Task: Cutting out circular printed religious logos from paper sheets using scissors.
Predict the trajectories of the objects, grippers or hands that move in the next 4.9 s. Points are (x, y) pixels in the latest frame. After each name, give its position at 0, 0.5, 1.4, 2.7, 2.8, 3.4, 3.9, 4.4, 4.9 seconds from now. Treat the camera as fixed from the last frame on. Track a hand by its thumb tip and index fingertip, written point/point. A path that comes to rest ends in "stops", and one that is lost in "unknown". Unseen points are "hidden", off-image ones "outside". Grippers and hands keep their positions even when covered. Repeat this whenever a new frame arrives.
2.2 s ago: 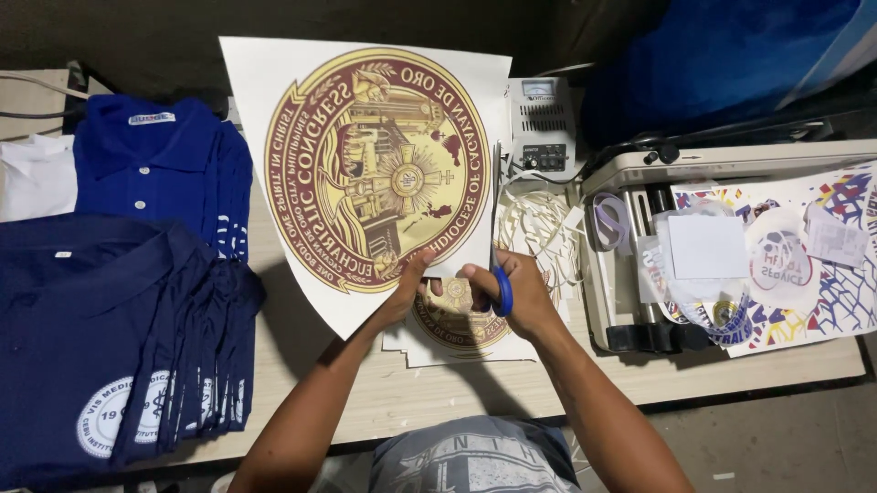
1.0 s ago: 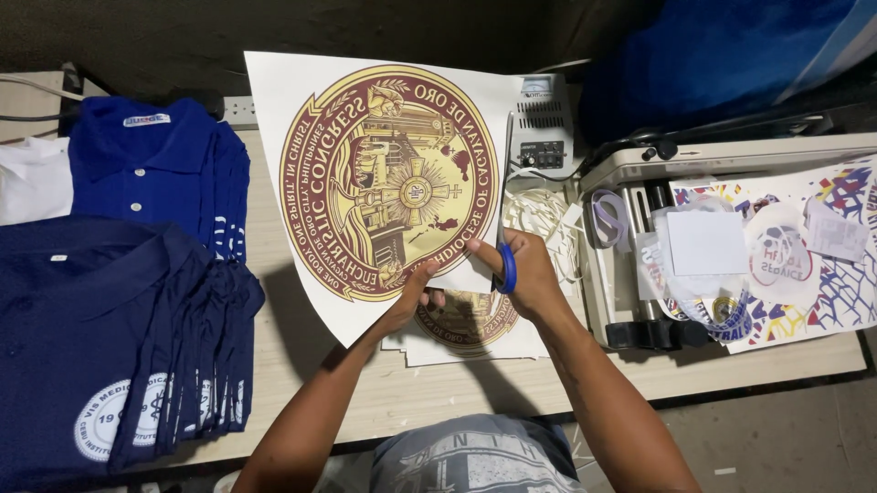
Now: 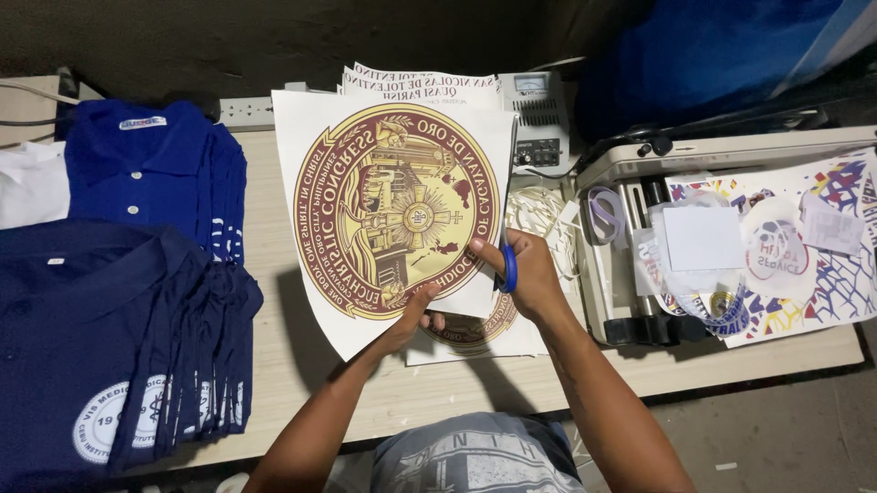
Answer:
blue-handled scissors: (506, 230) (507, 240) (575, 249) (521, 251) (520, 254) (521, 267) (517, 287) (565, 294) (499, 319)
paper sheet with round logo: (397, 211) (397, 224) (464, 279) (419, 109) (420, 105) (410, 113) stops
paper sheet with round logo: (466, 331) (466, 331) (466, 331) (466, 331) (466, 331) (466, 331) (466, 331) (443, 275) (408, 322)
left hand: (440, 285)/(450, 297) (436, 292)/(451, 299) (378, 293)/(390, 280) (403, 176)/(403, 170) (409, 170)/(408, 162) (389, 249)/(387, 241) (434, 343)/(440, 312) (418, 309)/(427, 297) (392, 320)/(400, 307)
right hand: (473, 243)/(470, 242) (478, 256)/(474, 251) (549, 278)/(563, 281) (500, 273)/(502, 280) (499, 273)/(501, 280) (502, 289)/(510, 294) (497, 310)/(512, 316) (541, 306)/(549, 307) (514, 320)/(477, 344)

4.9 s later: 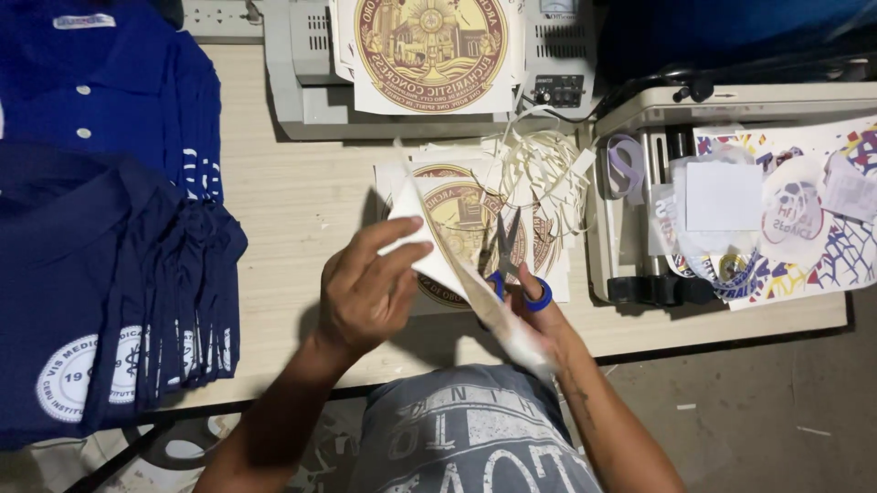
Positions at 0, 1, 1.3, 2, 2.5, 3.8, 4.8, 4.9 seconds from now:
blue-handled scissors: (508, 263) (575, 197) (588, 195) (555, 185) (478, 263) (485, 255) (494, 238) (494, 238)
paper sheet with round logo: (452, 260) (434, 191) (438, 209) (426, 161) (341, 95) (352, 85) (373, 114) (374, 114)
left hand: (407, 258)/(418, 244) (405, 264)/(414, 259) (384, 260)/(395, 252) (458, 241)/(474, 227) (413, 186)/(438, 177) (423, 185)/(443, 168) (436, 208)/(453, 217) (436, 208)/(452, 217)
right hand: (525, 264)/(483, 287) (533, 221)/(536, 230) (558, 214)/(557, 207) (515, 208)/(513, 202) (454, 302)/(459, 291) (460, 280)/(464, 289) (465, 265)/(472, 275) (465, 265)/(473, 275)

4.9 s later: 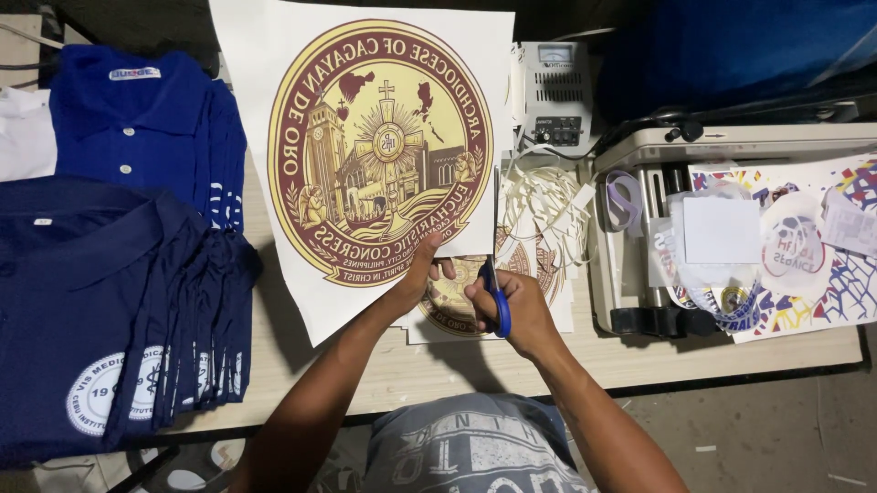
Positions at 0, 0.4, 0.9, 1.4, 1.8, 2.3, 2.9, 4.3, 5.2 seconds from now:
blue-handled scissors: (493, 263) (503, 249) (501, 249) (510, 231) (508, 231) (519, 217) (528, 207) (575, 195) (571, 223)
paper sheet with round logo: (380, 151) (392, 163) (389, 164) (398, 176) (397, 177) (409, 188) (418, 203) (429, 209) (440, 167)
left hand: (439, 235)/(455, 244) (441, 245)/(462, 259) (441, 247)/(461, 254) (444, 257)/(462, 269) (445, 257)/(461, 269) (448, 266)/(464, 278) (450, 280)/(460, 294) (374, 285)/(382, 275) (450, 268)/(482, 249)
right hand: (466, 289)/(474, 298) (474, 272)/(475, 280) (470, 268)/(474, 280) (480, 249)/(473, 252) (477, 248)/(475, 256) (483, 230)/(481, 237) (493, 218)/(488, 225) (541, 233)/(545, 221) (524, 246)/(531, 242)

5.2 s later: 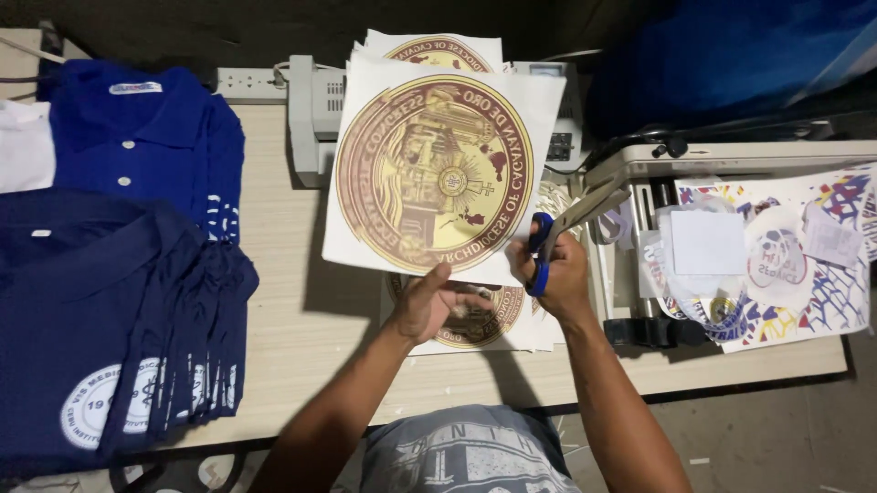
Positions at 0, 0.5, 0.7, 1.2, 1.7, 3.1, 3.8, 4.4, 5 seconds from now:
blue-handled scissors: (562, 226) (505, 263) (482, 286) (481, 283) (482, 282) (491, 265) (495, 258) (503, 245) (503, 243)
paper sheet with round logo: (436, 173) (367, 140) (347, 133) (360, 135) (357, 135) (379, 150) (385, 159) (396, 175) (396, 177)
left hand: (446, 269)/(477, 251) (417, 220)/(427, 207) (406, 215)/(416, 199) (415, 220)/(427, 203) (418, 219)/(433, 205) (423, 241)/(444, 244) (427, 247)/(453, 255) (433, 260)/(455, 276) (433, 262)/(455, 274)
right hand: (518, 248)/(524, 245) (478, 293)/(482, 282) (461, 320)/(465, 314) (460, 318)/(462, 318) (461, 312)/(464, 321) (463, 290)/(470, 300) (464, 276)/(464, 285) (474, 261)/(472, 266) (471, 259)/(470, 265)

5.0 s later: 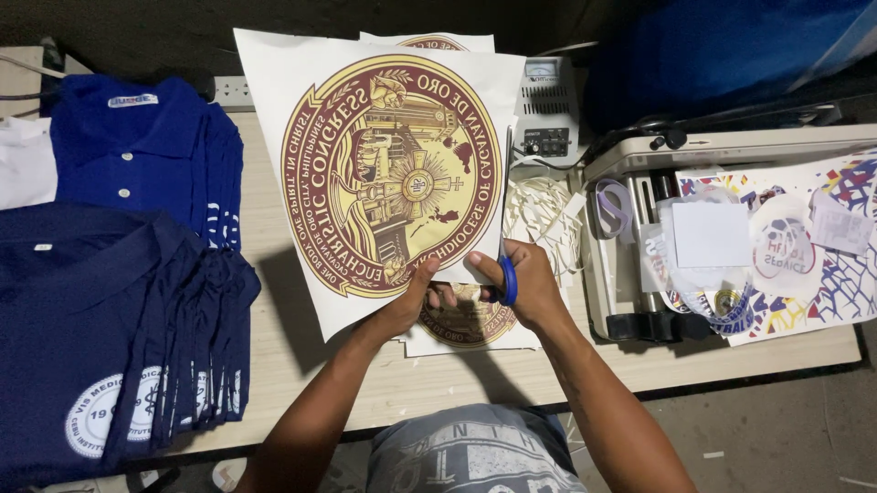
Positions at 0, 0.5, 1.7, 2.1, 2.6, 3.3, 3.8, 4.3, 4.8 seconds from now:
blue-handled scissors: (503, 238) (510, 226) (593, 186) (574, 200) (529, 215) (475, 282) (477, 281) (480, 279) (483, 266)
paper sheet with round logo: (395, 175) (398, 192) (429, 217) (449, 200) (405, 205) (346, 145) (349, 146) (357, 146) (362, 154)
left hand: (434, 259)/(456, 271) (437, 273)/(454, 287) (387, 290)/(396, 269) (345, 257)/(377, 240) (452, 270)/(460, 260) (416, 217)/(431, 200) (420, 222)/(438, 211) (424, 227)/(445, 249) (428, 234)/(446, 258)
right hand: (471, 255)/(471, 261) (477, 245)/(473, 247) (555, 212)/(550, 203) (529, 235)/(537, 243) (494, 243)/(496, 236) (455, 321)/(458, 318) (457, 314)/(461, 322) (455, 310)/(463, 319) (459, 294)/(465, 302)

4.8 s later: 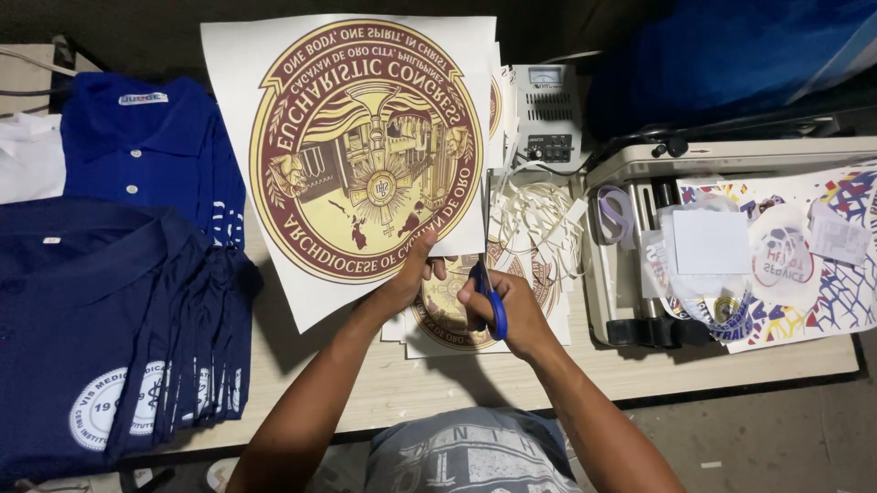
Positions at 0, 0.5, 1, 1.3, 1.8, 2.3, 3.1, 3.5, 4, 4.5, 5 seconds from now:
blue-handled scissors: (486, 266) (488, 258) (491, 244) (493, 242) (499, 241) (503, 230) (511, 215) (509, 213) (538, 210) (581, 190) (541, 205)
paper sheet with round logo: (367, 152) (373, 155) (381, 163) (385, 167) (396, 182) (401, 197) (406, 204) (405, 207) (419, 212) (455, 274) (443, 275)
left hand: (431, 233)/(449, 257) (433, 235)/(451, 250) (438, 238)/(451, 249) (439, 247)/(451, 265) (444, 257)/(458, 275) (444, 270)/(461, 286) (448, 276)/(461, 300) (447, 277)/(458, 281) (426, 288)/(435, 278) (393, 314)/(400, 302) (383, 286)/(387, 284)
right hand: (461, 293)/(467, 302) (460, 287)/(468, 299) (461, 261)/(464, 272) (466, 262)/(470, 272) (471, 255)/(470, 265) (475, 246)/(470, 247) (480, 227)/(474, 232) (476, 228)/(473, 235) (507, 223)/(506, 230) (538, 215)/(553, 188) (532, 233)/(534, 231)

